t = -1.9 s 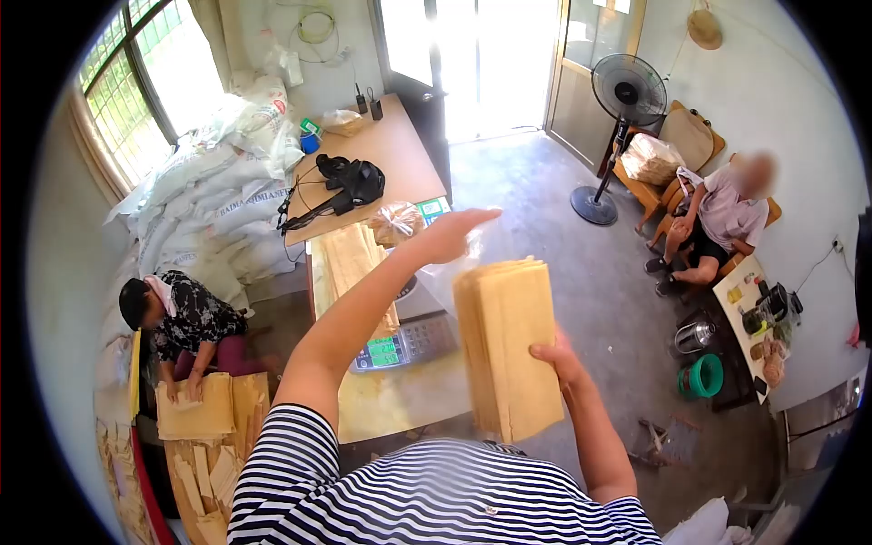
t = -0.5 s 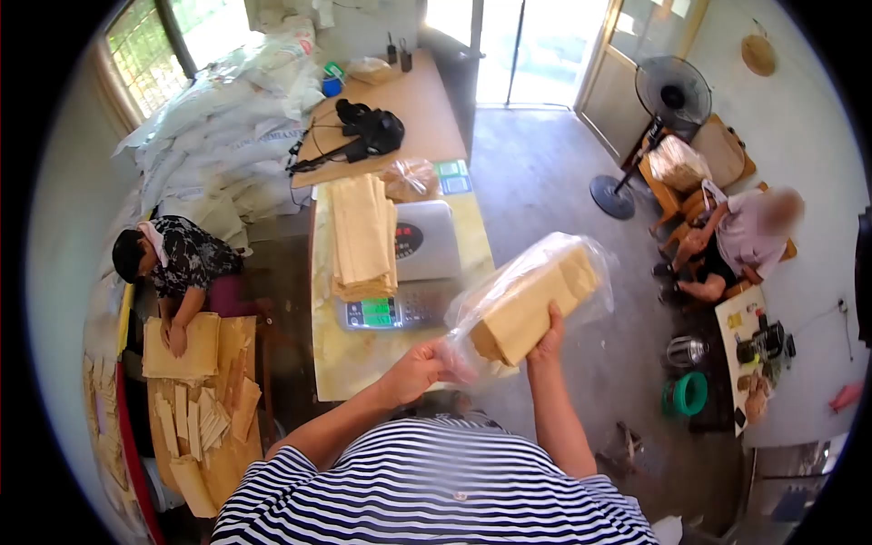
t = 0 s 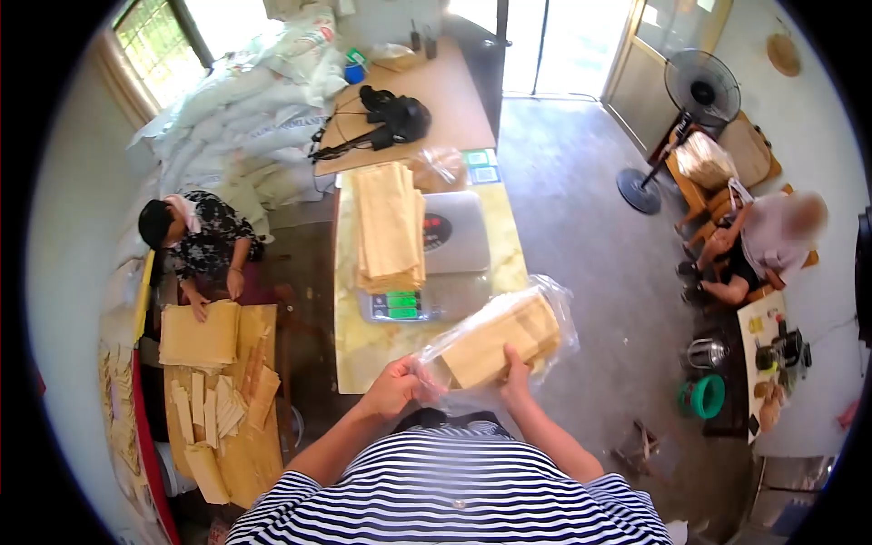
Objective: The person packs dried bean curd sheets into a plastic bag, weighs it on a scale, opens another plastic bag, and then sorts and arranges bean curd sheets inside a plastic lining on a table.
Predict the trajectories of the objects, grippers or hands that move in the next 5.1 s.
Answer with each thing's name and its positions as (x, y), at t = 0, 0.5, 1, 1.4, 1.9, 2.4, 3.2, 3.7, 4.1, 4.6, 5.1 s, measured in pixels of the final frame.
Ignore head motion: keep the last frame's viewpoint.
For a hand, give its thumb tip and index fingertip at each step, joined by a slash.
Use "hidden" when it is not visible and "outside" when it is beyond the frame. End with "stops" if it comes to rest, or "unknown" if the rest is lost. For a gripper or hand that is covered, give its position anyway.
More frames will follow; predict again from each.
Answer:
folded stack of dried bean curd sheets: (500, 341) (447, 356) (407, 356) stops
thick stack of dried bean curd sheets: (390, 226) (390, 226) (390, 226) (393, 225) (395, 233) (399, 240) (410, 239) (398, 217) (419, 224) (456, 279) (503, 347)
clear plastic bag: (496, 342) (438, 353) (398, 333) stops
left hand: (423, 384)/(425, 378) (345, 349)/(356, 347) (334, 234)/(341, 224) (380, 221)/(365, 221) (379, 231)/(370, 229) (381, 240)/(376, 245) (396, 232)/(384, 236) (372, 220)/(396, 225) (389, 221)/(416, 216) (425, 271)/(441, 228) (479, 355)/(464, 286)
right hand: (506, 346)/(512, 341) (452, 385)/(455, 382) (412, 243)/(421, 229) (397, 218)/(416, 217) (405, 231)/(417, 240) (411, 239)/(404, 253) (425, 238)/(415, 246) (427, 212)/(423, 223) (467, 203)/(442, 199) (485, 280)/(505, 257) (539, 350)/(521, 325)

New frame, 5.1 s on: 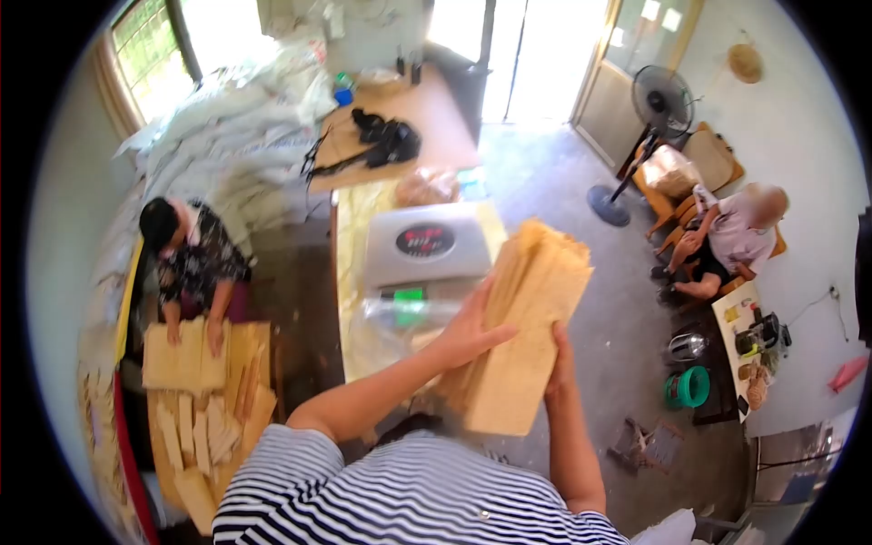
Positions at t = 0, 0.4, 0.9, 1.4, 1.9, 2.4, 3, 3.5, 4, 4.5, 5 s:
thick stack of dried bean curd sheets: (523, 327) (548, 370) (463, 380) (481, 378) (496, 345) (496, 334) (472, 330) (463, 329) (469, 332) (498, 331) (498, 331)
clear plastic bag: (411, 327) (411, 327) (448, 339) (420, 347) (419, 339) (450, 341) (462, 335) (475, 326) (488, 327) (518, 318) (535, 332)
left hand: (509, 330)/(487, 275) (482, 368)/(468, 317) (399, 309)/(406, 310) (388, 326)/(400, 330) (380, 340)/(394, 339) (410, 396)/(425, 383) (474, 350)/(488, 335) (474, 358)/(486, 349) (486, 347)/(490, 335) (495, 319)/(509, 321) (498, 303)/(498, 306)
right hand: (557, 324)/(534, 310) (597, 374)/(575, 348) (508, 369)/(474, 360) (518, 372)/(489, 364) (533, 346)/(507, 328) (514, 338)/(513, 324) (499, 340)/(503, 340) (524, 276)/(525, 271) (544, 312)/(537, 294) (497, 340)/(495, 329) (614, 336)/(623, 318)

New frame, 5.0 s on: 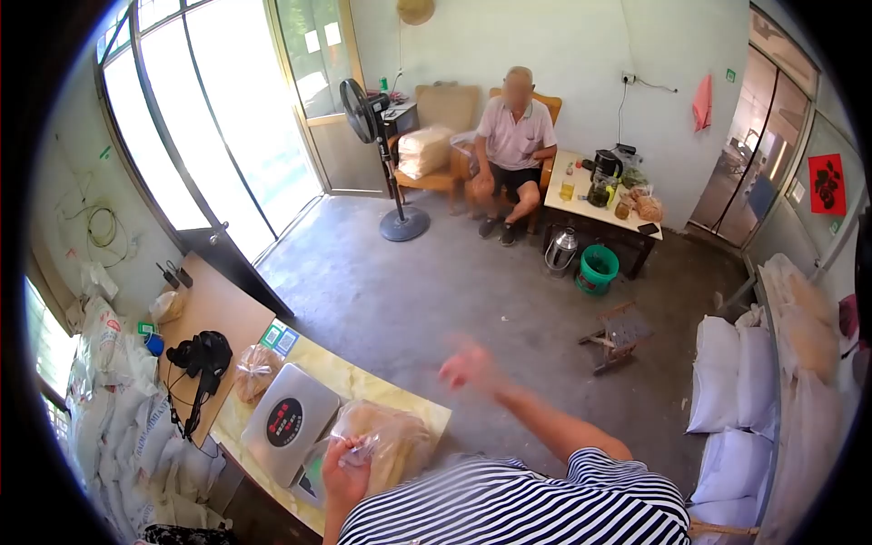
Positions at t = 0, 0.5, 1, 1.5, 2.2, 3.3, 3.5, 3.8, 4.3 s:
clear plastic bag: (379, 441) (375, 439) (378, 441) (349, 450) (360, 444) stops
left hand: (341, 442)/(343, 444) (346, 454)/(350, 449) (339, 460)/(342, 454) (339, 451)/(339, 445) (340, 456)/(341, 450) (338, 451)/(340, 446) stops
right hand: (450, 367)/(447, 341) (598, 286)/(616, 286) (582, 288)/(600, 287) (472, 309)/(486, 292) (472, 257)/(487, 240) (547, 287)/(560, 285) (559, 292)/(573, 289) (515, 293)/(524, 281) (446, 314)/(446, 299)

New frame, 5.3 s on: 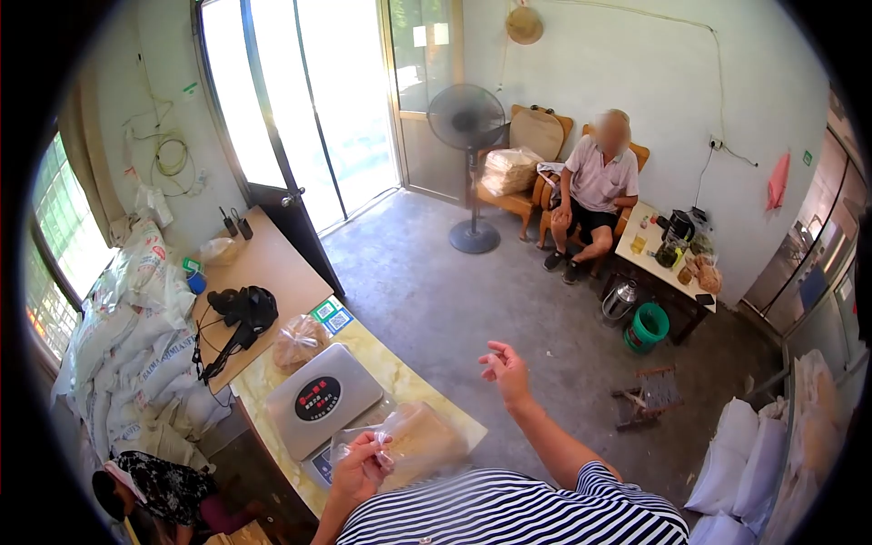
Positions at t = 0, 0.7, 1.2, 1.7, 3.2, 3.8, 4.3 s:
clear plastic bag: (407, 441) (382, 450) (399, 447) (417, 443) (419, 443) (412, 448) (419, 435)
right hand: (491, 356)/(489, 344) (465, 324)/(467, 302) (465, 332)/(471, 311) (577, 317)/(586, 307) (599, 352)/(610, 347) (392, 331)/(384, 306) (402, 463)/(396, 437)

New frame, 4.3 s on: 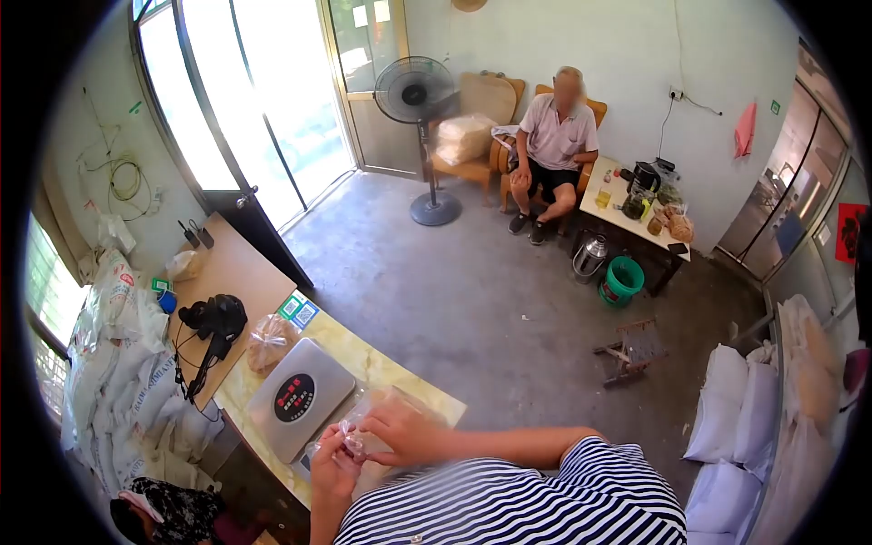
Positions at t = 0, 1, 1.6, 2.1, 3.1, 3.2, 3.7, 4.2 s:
clear plastic bag: (388, 424) (377, 435) (374, 433) (363, 421) (380, 435) (384, 431) (379, 425) (367, 434)
left hand: (338, 434)/(343, 429) (350, 459)/(331, 429) (345, 498)/(353, 479) (344, 463)/(353, 461) (332, 454)/(343, 455) (352, 454)/(355, 449) (359, 447)/(368, 449) (356, 448)/(367, 447)
right hand: (375, 455)/(363, 429) (359, 487)/(360, 486) (328, 465)/(336, 473) (315, 452)/(322, 463) (347, 479)/(346, 473) (349, 483)/(340, 478) (337, 468)/(330, 466) (366, 453)/(362, 447)

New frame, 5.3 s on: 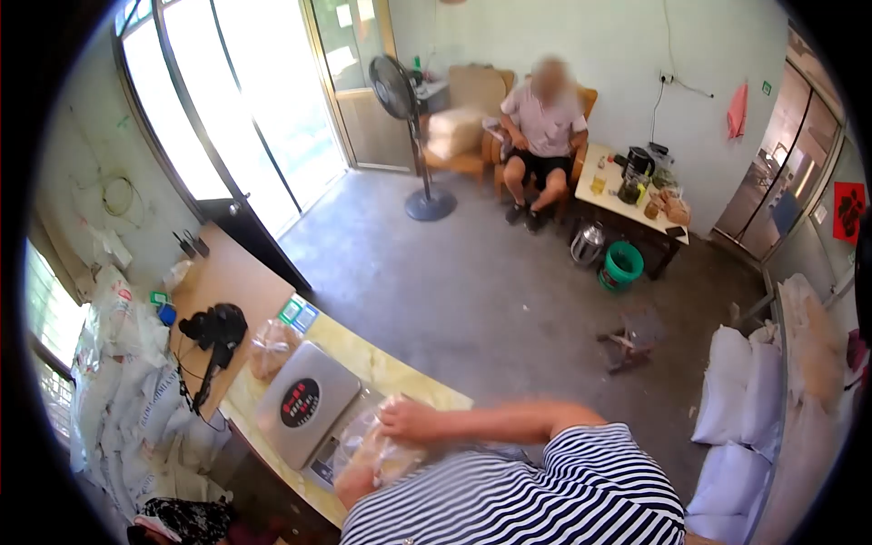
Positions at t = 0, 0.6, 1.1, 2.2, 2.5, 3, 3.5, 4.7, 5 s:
thick stack of dried bean curd sheets: (391, 446) (391, 446) (391, 446) (391, 446) (391, 446) (391, 446) (391, 446) (384, 462) (395, 458)
clear plastic bag: (380, 441) (380, 433) (366, 444) (377, 430) (376, 434) (380, 437) (366, 454) (374, 463) (388, 459)
left hand: (378, 476)/(370, 476) (352, 455)/(373, 460) (378, 471)/(378, 464) (381, 450)/(384, 450) (386, 450)/(383, 444) (388, 461)/(388, 457) (386, 458)/(378, 454) (373, 504)/(330, 496) (397, 493)/(403, 490)
right hand: (395, 435)/(391, 431) (371, 445)/(377, 454) (375, 471)/(366, 465) (368, 443)/(375, 451) (368, 436)/(369, 444) (393, 462)/(400, 467) (389, 457)/(389, 448) (374, 422)/(362, 413) (365, 445)/(372, 433)

